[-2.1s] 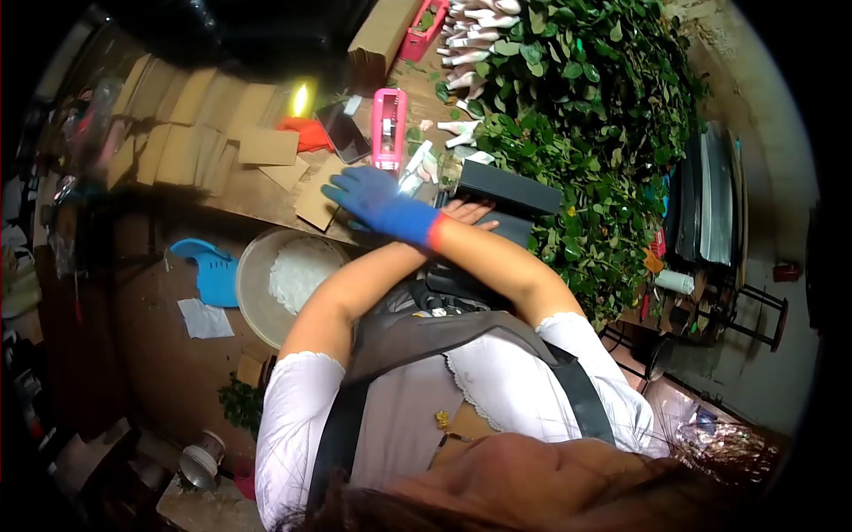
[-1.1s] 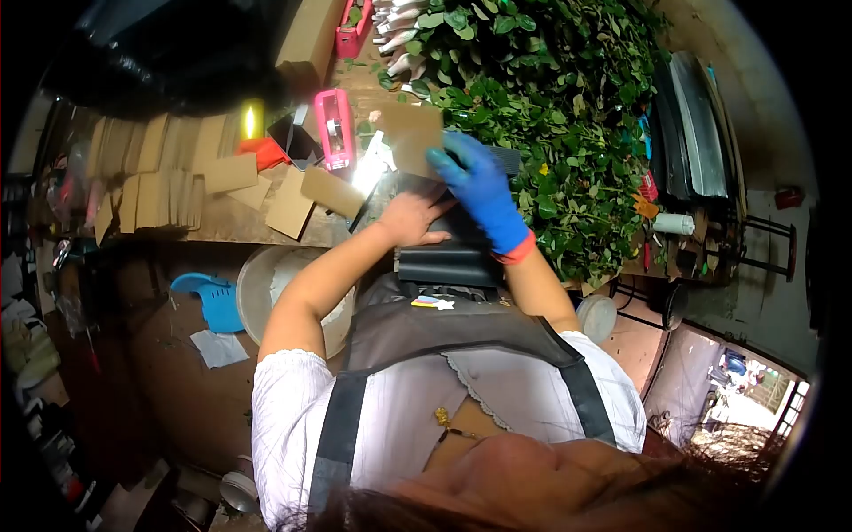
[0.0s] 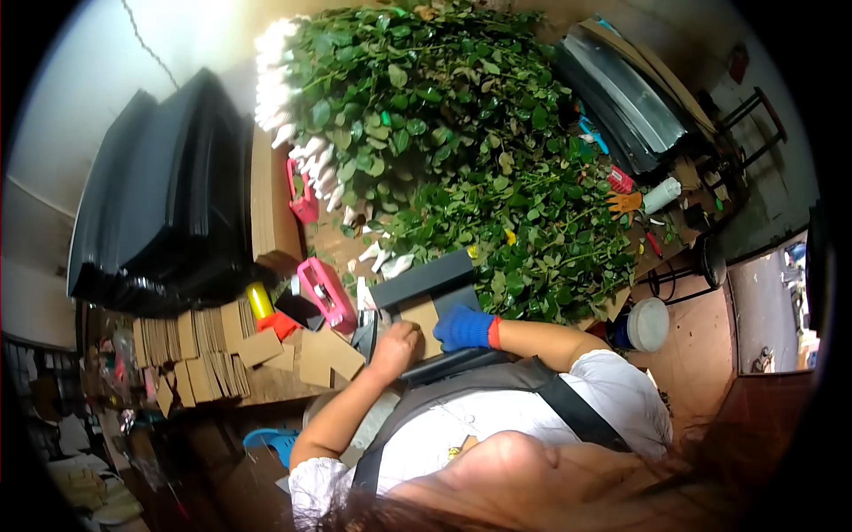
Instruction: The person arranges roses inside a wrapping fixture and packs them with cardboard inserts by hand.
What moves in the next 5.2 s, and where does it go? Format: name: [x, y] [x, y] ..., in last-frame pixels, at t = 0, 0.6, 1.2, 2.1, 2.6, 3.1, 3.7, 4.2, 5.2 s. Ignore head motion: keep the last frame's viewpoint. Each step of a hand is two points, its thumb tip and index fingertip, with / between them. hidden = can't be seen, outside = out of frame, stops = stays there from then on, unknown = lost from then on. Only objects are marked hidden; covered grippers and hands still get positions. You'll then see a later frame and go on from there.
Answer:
long-stemmed rose: hidden [396, 69] [440, 198] [485, 243] [522, 315] [522, 315] [522, 315] hidden hidden
long-stemmed rose: hidden hidden hidden hidden hidden [452, 180] [532, 295] [513, 296] hidden
long-stemmed rose: hidden hidden hidden hidden hidden hidden hidden [416, 64] [511, 252]
left hand: [413, 344]/[417, 335] [419, 340]/[421, 330] [420, 340]/[421, 329] [426, 356]/[421, 329] [427, 359]/[429, 341] [429, 359]/[425, 345] [428, 359]/[417, 318] [426, 349]/[426, 333] [424, 343]/[420, 328]
right hand: [447, 345]/[451, 338] [393, 63]/[389, 48] [452, 210]/[452, 205] [519, 235]/[501, 227] [488, 220]/[478, 212] [496, 159]/[473, 154] [570, 283]/[549, 284] [432, 67]/[428, 50] [542, 241]/[521, 244]

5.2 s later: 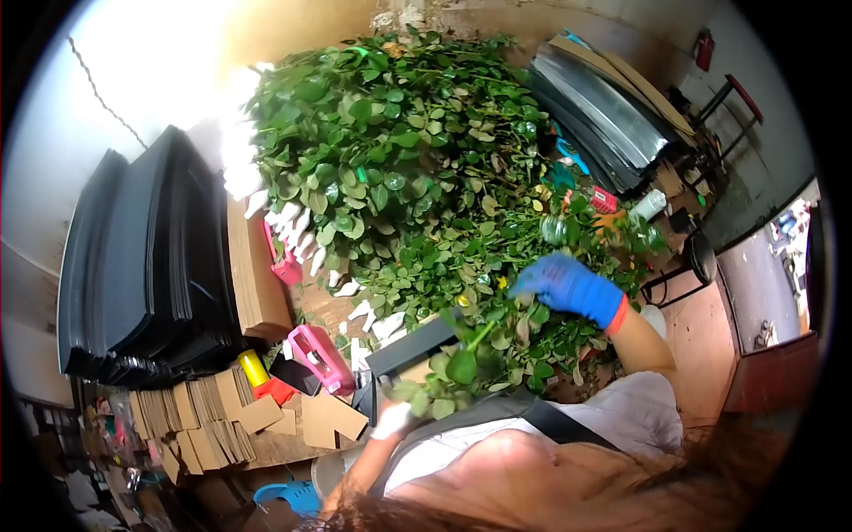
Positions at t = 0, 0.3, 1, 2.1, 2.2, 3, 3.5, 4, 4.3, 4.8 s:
long-stemmed rose: [506, 309] [523, 334] [510, 339] hidden hidden hidden hidden hidden hidden hidden
long-stemmed rose: hidden hidden [407, 112] [530, 319] [526, 325] [512, 344] hidden hidden hidden hidden
long-stemmed rose: hidden hidden hidden hidden hidden [454, 185] [490, 341] [487, 340] [487, 337] [485, 333]
white foam bud sleeve: hidden hidden hidden hidden hidden [286, 184] [415, 374] [405, 374] [408, 372] [391, 376]
left hand: [426, 402]/[420, 387] [432, 402]/[414, 375] [425, 388]/[420, 377] [424, 389]/[398, 368] [425, 389]/[408, 367] [424, 383]/[412, 367] [420, 386]/[407, 368] [415, 380]/[399, 371] [401, 380]/[401, 381] [396, 369]/[399, 376]
right hand: [536, 292]/[515, 299] [552, 318]/[542, 317] [421, 117]/[418, 110] [559, 302]/[553, 301] [562, 310]/[554, 310] [552, 201]/[539, 187] [498, 348]/[481, 335] [431, 362]/[436, 351] stops

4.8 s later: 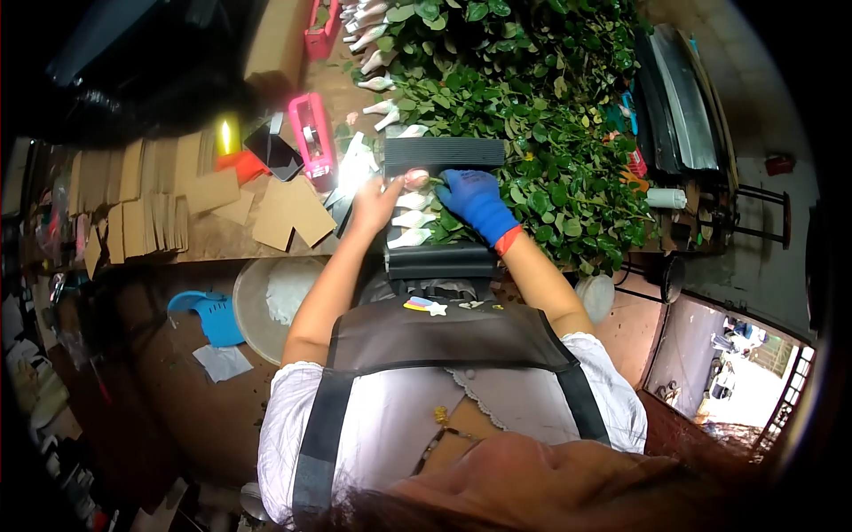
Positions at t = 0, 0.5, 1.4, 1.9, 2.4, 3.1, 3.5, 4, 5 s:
left hand: [400, 179]/[396, 190] [356, 193]/[356, 205] [401, 219]/[396, 232] [397, 242]/[384, 245] [381, 230]/[386, 238] [371, 248]/[355, 233] [414, 243]/[400, 189] [416, 224]/[402, 191] [420, 206]/[401, 183]
right hand: [437, 190]/[445, 181] [438, 196]/[444, 179] [436, 213]/[437, 180] [440, 241]/[440, 229] [442, 232]/[442, 228] [447, 232]/[448, 225] [433, 227]/[439, 215] [430, 220]/[432, 207] [426, 198]/[433, 190]

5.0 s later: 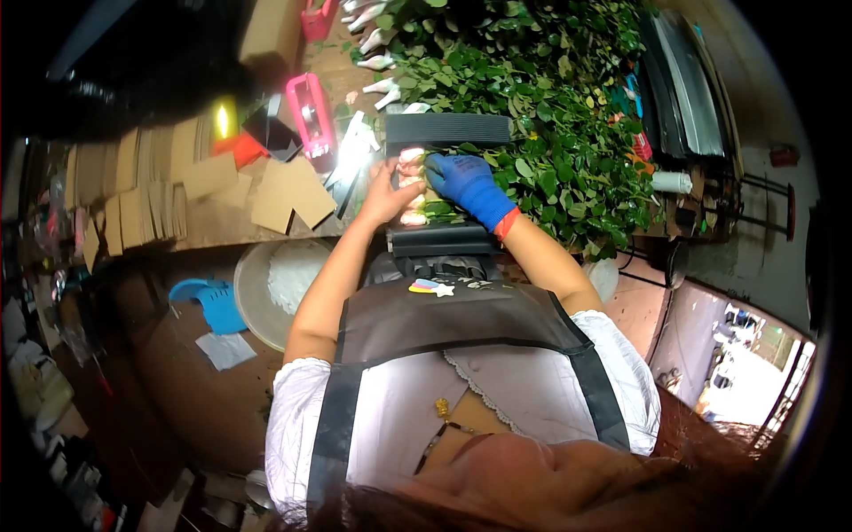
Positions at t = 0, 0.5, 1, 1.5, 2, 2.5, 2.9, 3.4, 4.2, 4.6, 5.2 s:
brown cardboard insert: [309, 193] [309, 193] [309, 193] [309, 193] [309, 193] [309, 193] [309, 193] [309, 193] [300, 189] [430, 186] [421, 183]
black corrugated wrapping sheet: [447, 184] [447, 184] [447, 184] [465, 185] [465, 196] [465, 189] [449, 175] [444, 175] [445, 168] [452, 174] [452, 174]
long-stemmed rose: [514, 162] [520, 166] [520, 163] [533, 171] [533, 171] hidden hidden hidden hidden hidden hidden
left hand: [422, 184]/[402, 161] [417, 179]/[404, 166] [415, 180]/[403, 165] [415, 177]/[397, 165] [418, 179]/[403, 165] [395, 180]/[387, 175] [392, 164]/[400, 142] [438, 192]/[447, 156] [436, 191]/[448, 159] [449, 204]/[455, 174] [423, 209]/[420, 205]
right hand: [429, 176]/[436, 168] [423, 162]/[438, 157] [427, 165]/[429, 160] [494, 224]/[490, 218] [560, 228]/[538, 235] [475, 267]/[474, 253] [457, 192]/[456, 160] [453, 212]/[455, 198] [303, 182]/[289, 149] [451, 197]/[448, 189] [454, 192]/[461, 181]

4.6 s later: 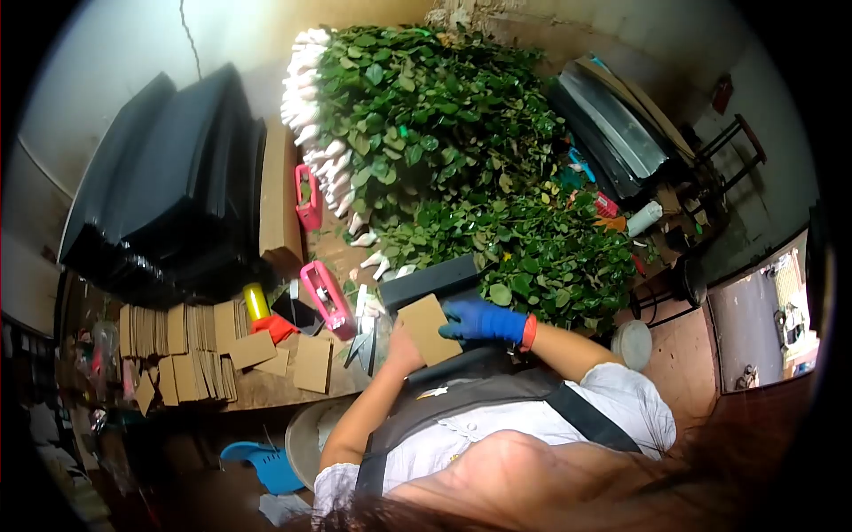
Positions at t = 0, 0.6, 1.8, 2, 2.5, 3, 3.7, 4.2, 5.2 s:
bunch of leafy roses: hidden [433, 78] [426, 85] [419, 141] [442, 181] [454, 202] [473, 225] [492, 216] [481, 232]
left hand: [445, 339]/[443, 314] [428, 350]/[425, 347] [439, 344]/[436, 331] [433, 350]/[430, 336] [434, 348]/[431, 335] stops
right hand: [442, 333]/[441, 327] [446, 329]/[451, 318] [438, 83]/[432, 75] [425, 153]/[419, 147] [440, 157]/[424, 139] [463, 196]/[453, 186] [480, 236]/[479, 230] [499, 222]/[499, 218] [484, 243]/[481, 239]

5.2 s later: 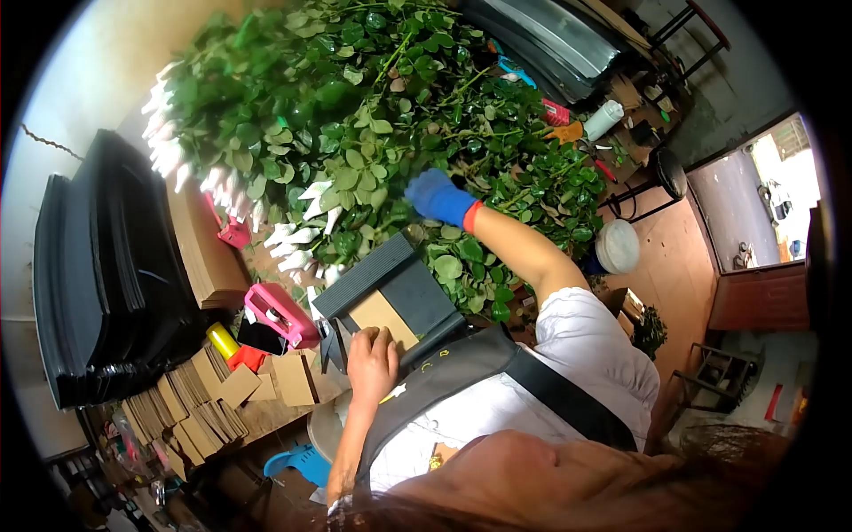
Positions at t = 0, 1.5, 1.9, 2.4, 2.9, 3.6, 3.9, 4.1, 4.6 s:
bunch of leafy roses: [410, 193] [391, 193] stops
long-stemmed rose: hidden hidden hidden [409, 153] [370, 152] [479, 262] [479, 274] [479, 275] hidden
long-stemmed rose: hidden hidden hidden hidden hidden [398, 176] [398, 176] [403, 173] [426, 251]
left hand: [391, 344]/[386, 330] [399, 358]/[393, 342] [401, 358]/[396, 341] [400, 357]/[395, 340] [396, 356]/[395, 341] [396, 357]/[365, 315] [396, 355]/[385, 335] [393, 346]/[383, 336] [383, 342]/[380, 328]
right hand: [418, 202]/[414, 198] [495, 280]/[490, 273] [416, 161]/[410, 150] [430, 240]/[421, 238] [375, 158]/[363, 148] [491, 256]/[464, 257] [488, 269]/[470, 264] [399, 179]/[387, 165] [441, 235]/[420, 242]

